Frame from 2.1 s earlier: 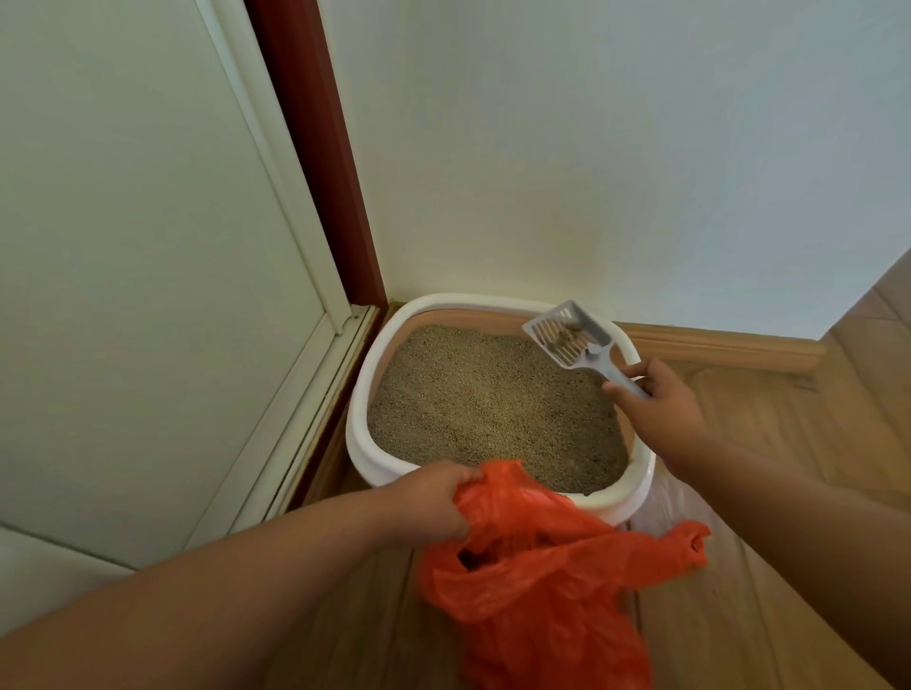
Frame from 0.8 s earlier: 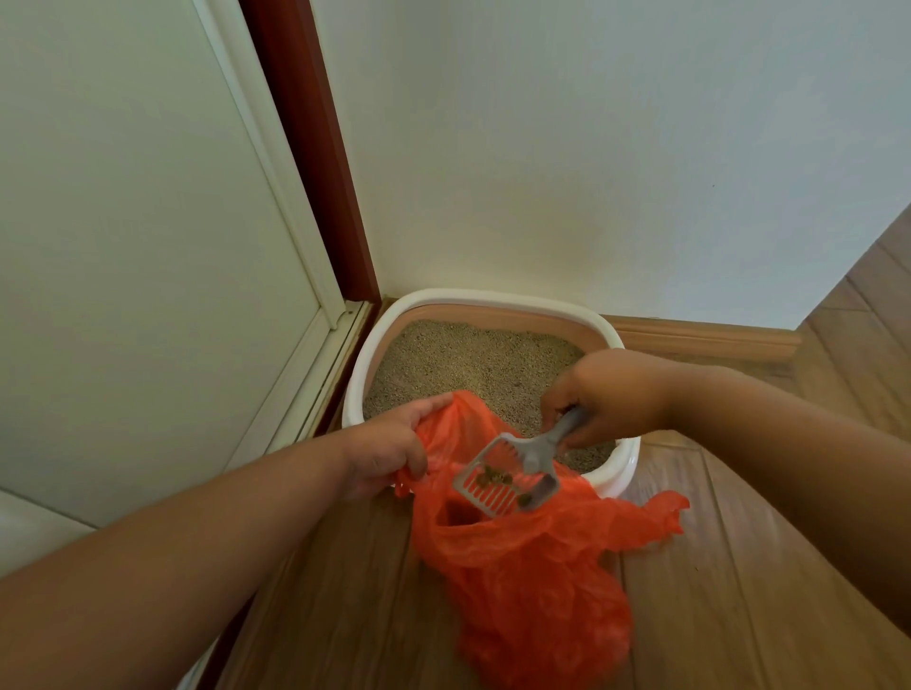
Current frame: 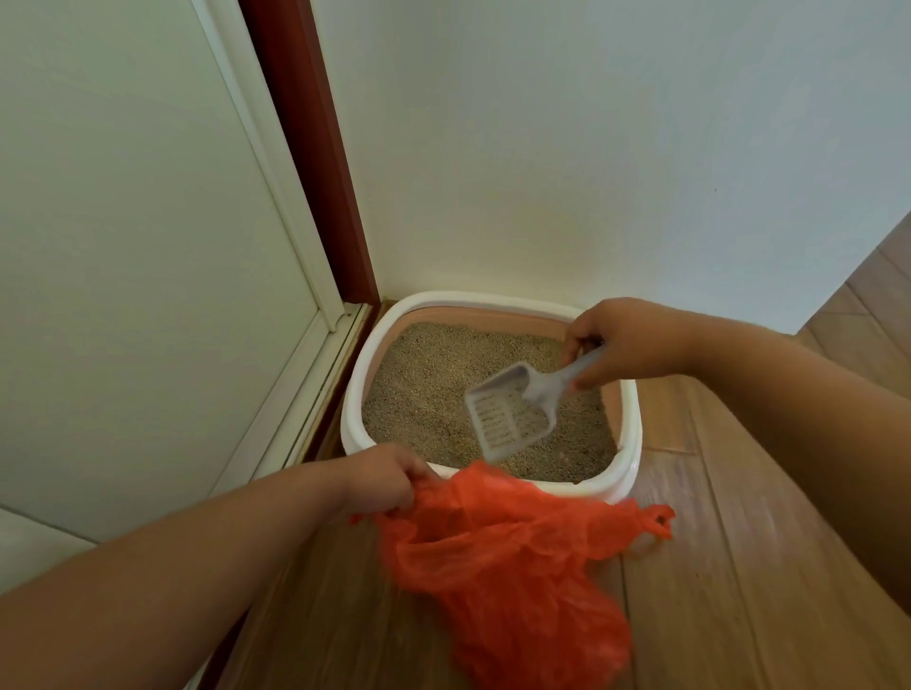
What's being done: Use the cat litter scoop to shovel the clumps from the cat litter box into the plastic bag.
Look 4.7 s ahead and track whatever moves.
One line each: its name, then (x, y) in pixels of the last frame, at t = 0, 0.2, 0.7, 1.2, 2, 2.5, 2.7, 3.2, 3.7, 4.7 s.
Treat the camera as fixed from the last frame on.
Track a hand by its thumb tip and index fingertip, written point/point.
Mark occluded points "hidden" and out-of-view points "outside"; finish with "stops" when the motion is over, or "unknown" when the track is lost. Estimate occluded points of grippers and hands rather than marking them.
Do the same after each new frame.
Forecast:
gray litter scoop: (527, 401) (553, 394) (591, 409) (608, 429) (571, 427) (531, 417) (514, 413) (509, 391) (508, 375) (481, 414)
red plastic bag: (520, 572) (523, 575) (522, 557) (521, 556) (522, 552) (516, 547) stops
left hand: (399, 513)/(451, 494) (407, 517)/(459, 505) (423, 482)/(447, 443) (426, 487)/(452, 449) (430, 483)/(458, 443) (429, 482)/(457, 444) (429, 483)/(457, 445) (426, 480)/(453, 440) (433, 477)/(457, 431) (423, 487)/(447, 444)
right hand: (569, 387)/(568, 372) (575, 384)/(579, 377) (598, 391)/(593, 390) (607, 399)/(614, 389) (598, 421)/(609, 417) (548, 422)/(554, 431) (530, 420)/(534, 430) (538, 404)/(539, 401) (542, 391)/(543, 387) (508, 419)/(515, 428)

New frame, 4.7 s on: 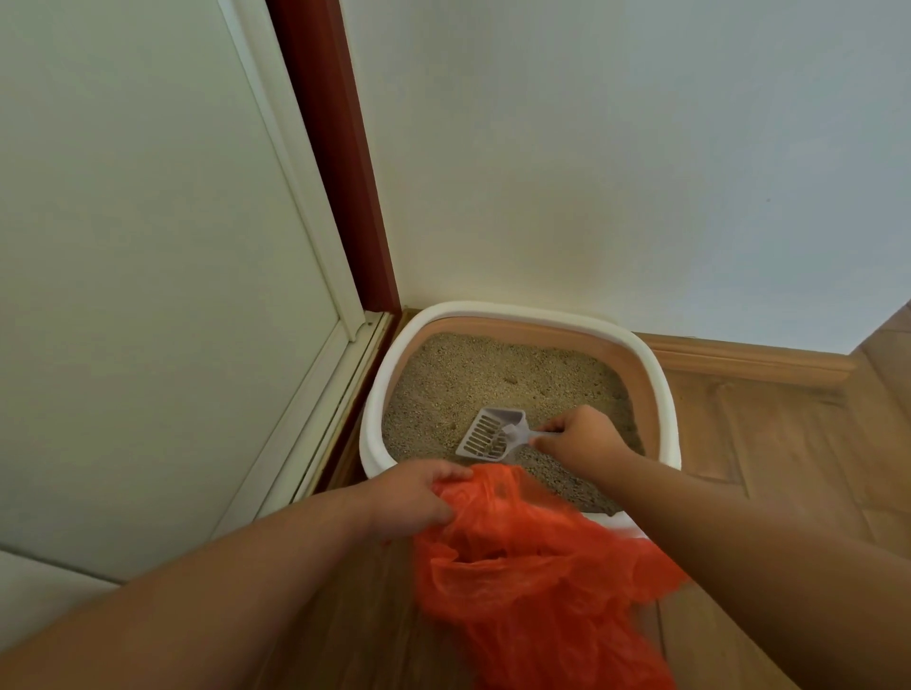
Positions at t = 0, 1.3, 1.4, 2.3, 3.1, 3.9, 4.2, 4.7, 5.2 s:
gray litter scoop: (507, 434) (531, 389) (524, 384) (500, 366) (534, 365) (549, 361) (551, 386) (544, 481) (553, 534)
red plastic bag: (541, 586) (529, 560) (526, 558) (516, 550) (545, 577) (555, 594) (548, 593) (559, 612) (560, 614)
left hand: (446, 515)/(472, 467) (444, 497)/(470, 459) (445, 497)/(469, 458) (439, 504)/(465, 463) (472, 504)/(492, 442) (462, 553)/(491, 455) (454, 576)/(472, 449) (450, 531)/(480, 431) (459, 530)/(487, 430)
right hand: (536, 441)/(543, 450) (548, 399)/(548, 403) (542, 393)/(545, 394) (520, 390)/(520, 382) (570, 384)/(567, 379) (599, 385)/(591, 374) (618, 404)/(600, 391) (608, 456)/(585, 443) (588, 506)/(560, 506)

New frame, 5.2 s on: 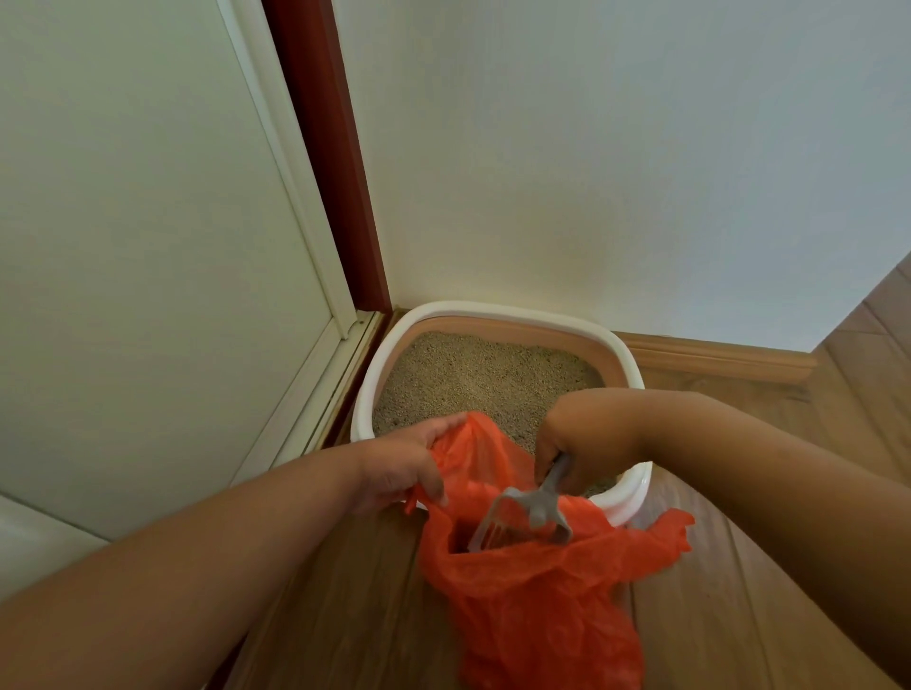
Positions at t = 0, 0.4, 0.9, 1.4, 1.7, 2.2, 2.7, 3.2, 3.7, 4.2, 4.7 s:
gray litter scoop: (530, 511) (519, 494) (539, 409) (572, 457) (529, 433) (476, 424) (423, 415) (426, 404) (503, 378) (535, 464) (522, 483)
red plastic bag: (535, 583) (531, 574) (521, 567) (525, 570) (523, 572) (519, 564) (492, 555) (496, 548) (520, 557) (526, 565) (527, 565)
left hand: (443, 508)/(471, 419) (433, 503)/(465, 420) (437, 495)/(454, 436) (442, 506)/(469, 455) (441, 513)/(470, 463) (429, 512)/(458, 466) (426, 512)/(453, 467) (418, 507)/(447, 460) (442, 488)/(459, 438) (438, 486)/(466, 424) (432, 489)/(466, 426)
right hand: (561, 484)/(537, 486) (546, 463)/(528, 462) (604, 428)/(601, 405) (616, 461)/(618, 444) (568, 442)/(574, 431) (509, 427)/(512, 429) (447, 423)/(447, 427) (465, 419)/(462, 408) (556, 392)/(547, 375) (596, 446)/(564, 439) (574, 451)/(543, 464)

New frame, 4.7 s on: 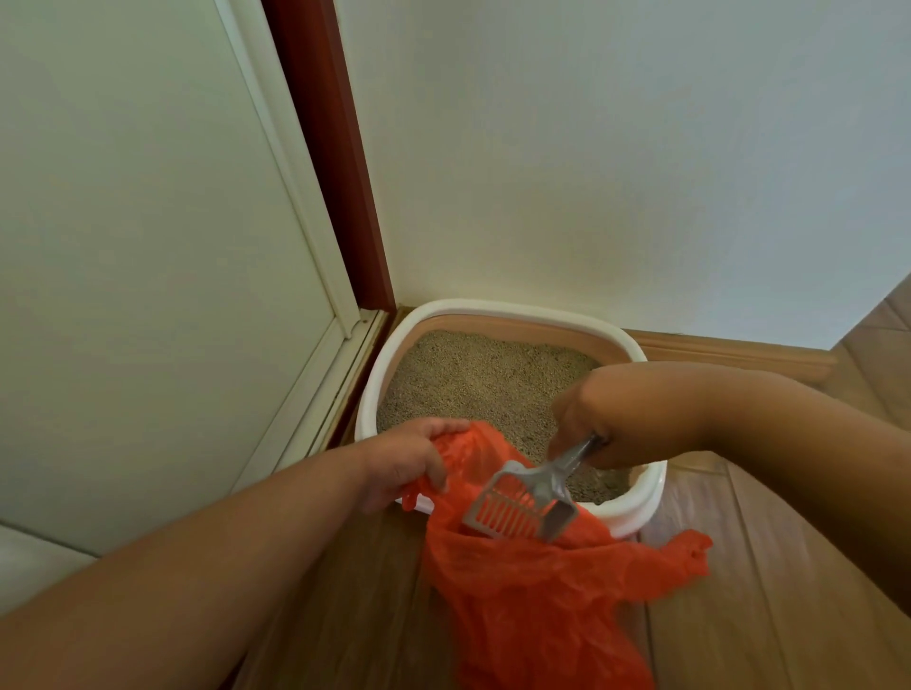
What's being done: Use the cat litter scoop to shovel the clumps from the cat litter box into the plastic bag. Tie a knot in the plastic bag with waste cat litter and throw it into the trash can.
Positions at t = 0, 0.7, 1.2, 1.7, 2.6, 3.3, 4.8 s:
gray litter scoop: (534, 492) (584, 454) (584, 463) (615, 458) stops
red plastic bag: (538, 576) (533, 587) (538, 605) (542, 617) (621, 575) (750, 544) (742, 590)
left hand: (439, 497)/(473, 429) (436, 523)/(478, 484) (477, 486)/(500, 471) (504, 488)/(519, 489) (533, 396)/(571, 393) (644, 353)/(736, 269) (632, 277)/(661, 287)
right hand: (588, 459)/(555, 473) (621, 455)/(628, 440) (609, 459)/(614, 452) (641, 592)/(629, 566) (668, 465)/(650, 425) (759, 335)/(737, 342) (809, 277)/(800, 273)

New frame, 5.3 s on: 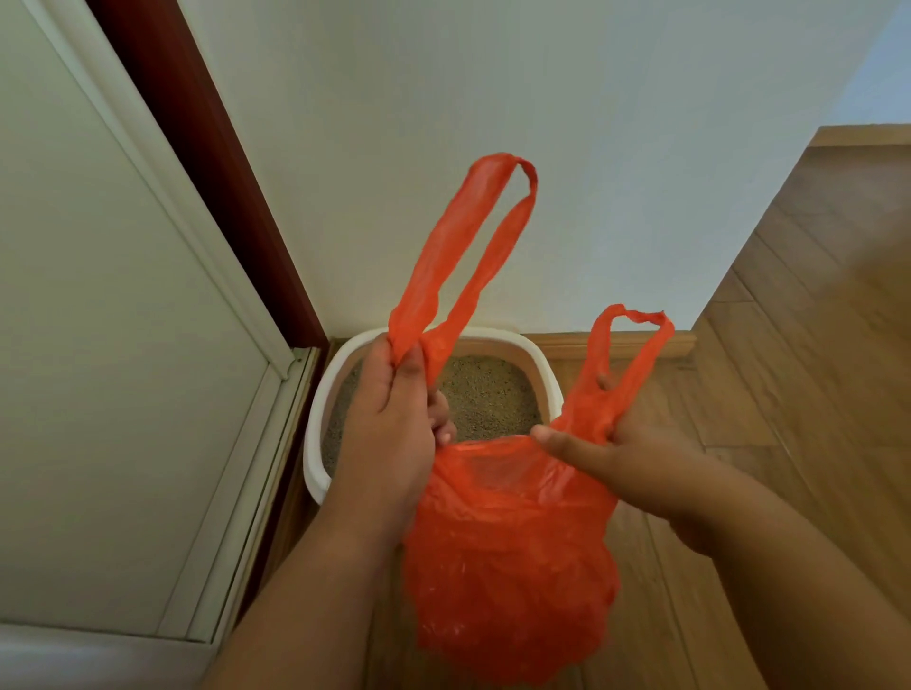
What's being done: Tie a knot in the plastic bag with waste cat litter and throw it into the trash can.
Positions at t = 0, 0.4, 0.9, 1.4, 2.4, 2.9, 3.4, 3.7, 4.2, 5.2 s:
red plastic bag: (510, 548) (518, 522) (519, 538) (531, 546) (517, 544) (535, 537) (523, 510) (522, 509) (502, 502) (510, 496)
left hand: (417, 336)/(450, 336) (424, 336)/(450, 332) (435, 355)/(464, 347) (478, 373)/(511, 345) (548, 418)/(531, 396) (524, 403)/(532, 399) (524, 404)/(526, 412) (520, 395)/(507, 402) (493, 380)/(476, 380) (467, 369)/(495, 382)
right hand: (532, 429)/(552, 404) (572, 358)/(554, 387) (581, 355)/(563, 341) (556, 390)/(534, 372) (548, 356)/(524, 387) (535, 353)/(499, 342) (549, 350)/(536, 362) (520, 374)/(544, 387) (516, 443)/(505, 376) (544, 337)/(536, 386)

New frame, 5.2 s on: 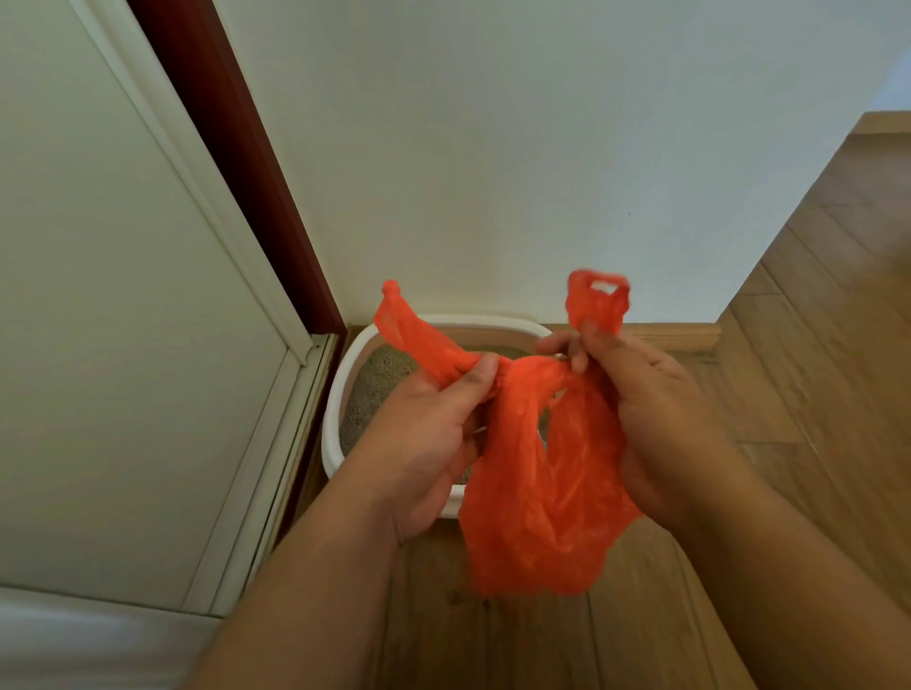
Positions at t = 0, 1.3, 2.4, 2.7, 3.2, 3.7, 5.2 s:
red plastic bag: (541, 484) (523, 451) (530, 461) (528, 473) (519, 420) (520, 527) (534, 450)
left hand: (496, 354)/(526, 367) (440, 396)/(451, 354) (457, 338)/(487, 334) (450, 336)/(473, 353) (426, 332)/(452, 339) (484, 343)/(522, 342) (507, 352)/(495, 354)
right hand: (578, 322)/(570, 372) (635, 382)/(647, 346) (554, 352)/(530, 344) (587, 332)/(575, 378) (614, 326)/(603, 370) (543, 374)/(527, 404) (561, 366)/(539, 362)

